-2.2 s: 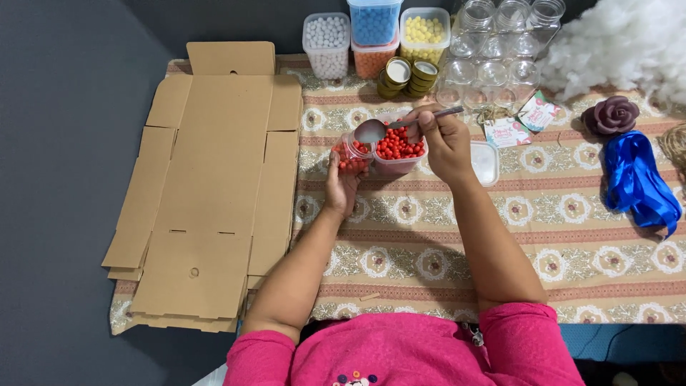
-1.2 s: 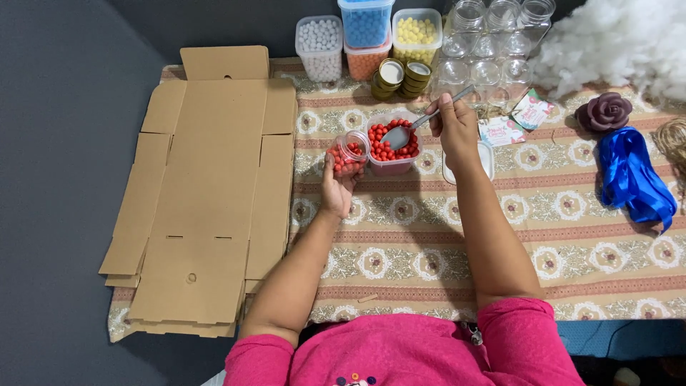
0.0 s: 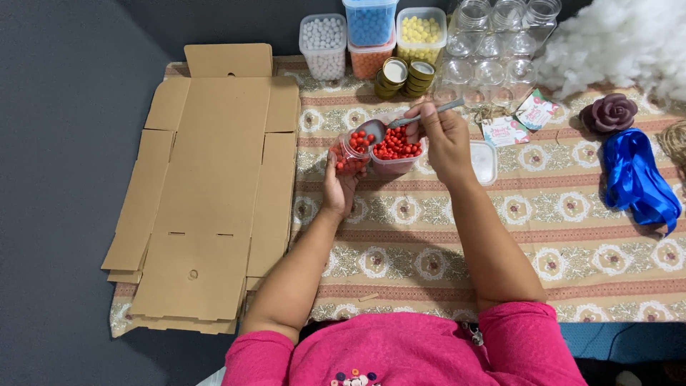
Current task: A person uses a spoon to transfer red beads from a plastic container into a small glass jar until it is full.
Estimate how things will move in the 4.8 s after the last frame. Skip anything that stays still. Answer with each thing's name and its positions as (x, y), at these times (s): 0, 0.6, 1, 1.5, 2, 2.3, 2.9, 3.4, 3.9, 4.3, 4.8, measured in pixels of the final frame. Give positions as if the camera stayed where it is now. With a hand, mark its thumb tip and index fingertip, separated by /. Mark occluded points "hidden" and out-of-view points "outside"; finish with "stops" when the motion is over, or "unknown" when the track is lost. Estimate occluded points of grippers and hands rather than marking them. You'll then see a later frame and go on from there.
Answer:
metal spoon: (407, 120) (438, 111) (433, 116) (433, 117) (434, 114) (415, 116) (431, 114) (431, 117) (434, 115) (434, 112) (426, 113)
right hand: (430, 103)/(408, 115) (442, 101)/(433, 116) (446, 94)/(430, 114) (451, 95)/(432, 109) (460, 91)/(441, 105) (439, 98)/(416, 112) (434, 104)/(425, 117) (447, 97)/(428, 112) (459, 92)/(440, 105) (461, 89)/(440, 103) (437, 103)/(421, 112)

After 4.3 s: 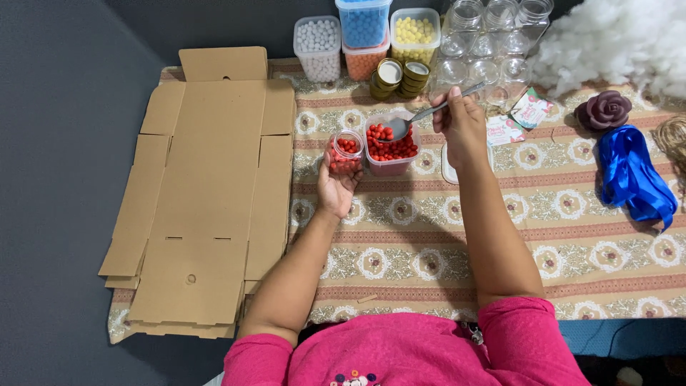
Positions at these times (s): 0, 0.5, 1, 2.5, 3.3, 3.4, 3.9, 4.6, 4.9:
metal spoon: (428, 112) (419, 113) (423, 115) (404, 118) (424, 116) (420, 118) (426, 116) (414, 114) (423, 113)
right hand: (454, 89)/(433, 102) (430, 102)/(414, 112) (436, 96)/(420, 115) (422, 105)/(406, 114) (441, 96)/(422, 110) (439, 96)/(421, 110) (448, 94)/(431, 106) (429, 105)/(411, 112) (424, 107)/(419, 114)

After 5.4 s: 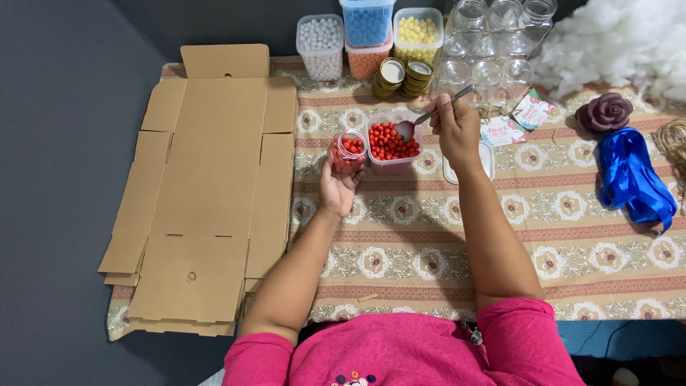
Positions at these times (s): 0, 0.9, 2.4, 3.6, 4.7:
metal spoon: (430, 114) (425, 114) (428, 115) (392, 127) (419, 120)
right hand: (446, 95)/(428, 111) (449, 93)/(430, 106) (448, 96)/(431, 108) (406, 117)/(390, 124) (435, 100)/(418, 115)

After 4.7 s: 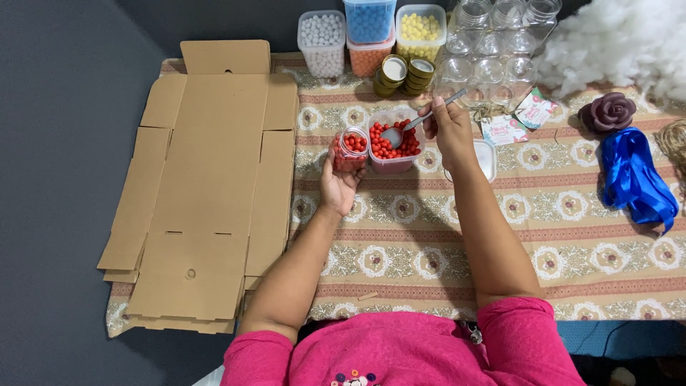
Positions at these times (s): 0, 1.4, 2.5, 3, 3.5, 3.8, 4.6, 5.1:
right hand: (438, 97)/(420, 112) (441, 98)/(421, 107) (451, 94)/(433, 106) (447, 91)/(426, 106) (439, 96)/(425, 110) (434, 98)/(421, 114) (447, 95)/(430, 107) (443, 93)/(421, 106)

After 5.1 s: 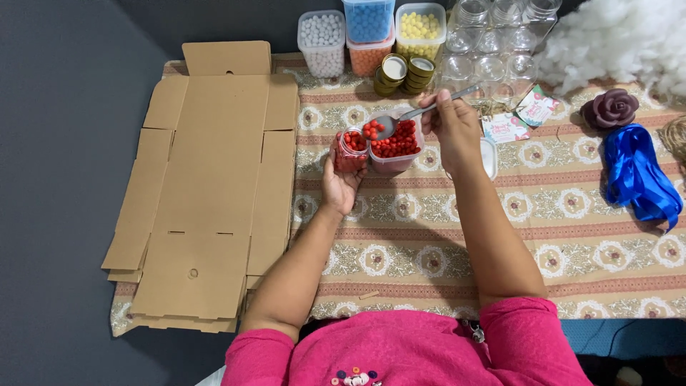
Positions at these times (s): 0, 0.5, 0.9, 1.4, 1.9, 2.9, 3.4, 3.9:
metal spoon: (419, 112) (429, 109) (424, 115) (419, 119) (429, 112) (423, 111) (424, 115) (462, 101)
plastic container of red beads: (394, 143) (394, 143) (394, 143) (394, 143) (394, 143) (394, 143) (392, 143) (432, 126)
left hand: (328, 148)/(349, 147) (322, 147)/(351, 146) (323, 150)/(351, 145) (329, 148)/(349, 148) (329, 149)/(348, 147) (326, 149)/(351, 151) (321, 152)/(343, 139) (356, 166)/(339, 132)
right hand: (442, 91)/(420, 104) (444, 92)/(426, 104) (439, 94)/(423, 111) (438, 98)/(421, 110) (454, 89)/(435, 102) (437, 98)/(421, 110) (414, 121)/(424, 122) (456, 114)/(458, 109)

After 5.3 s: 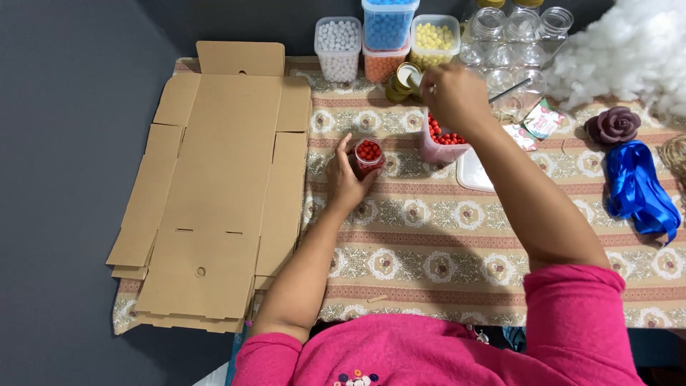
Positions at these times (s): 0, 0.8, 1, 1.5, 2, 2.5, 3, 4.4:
small glass jar: (368, 157) (371, 158) (371, 159) (377, 163) (383, 172) (383, 177) (385, 177) (386, 182)
gold metal lid: hidden (408, 186) (425, 180) (450, 187) stops
clear plastic inner cap: hidden hidden (406, 189) (398, 177) (388, 162) (388, 166) (388, 166) (387, 174)
left hand: (383, 170)/(349, 136) (384, 173)/(359, 140) (384, 174)/(359, 141) (389, 181)/(368, 145) (383, 192)/(389, 156) (380, 164)/(390, 153) (381, 167)/(390, 156) (379, 164)/(376, 168)
right hand: (428, 85)/(428, 93) (409, 203)/(406, 171) (425, 198)/(423, 167) (407, 198)/(400, 177) (390, 177)/(380, 171) (386, 186)/(384, 175) (391, 185)/(383, 176) (396, 188)/(395, 161)

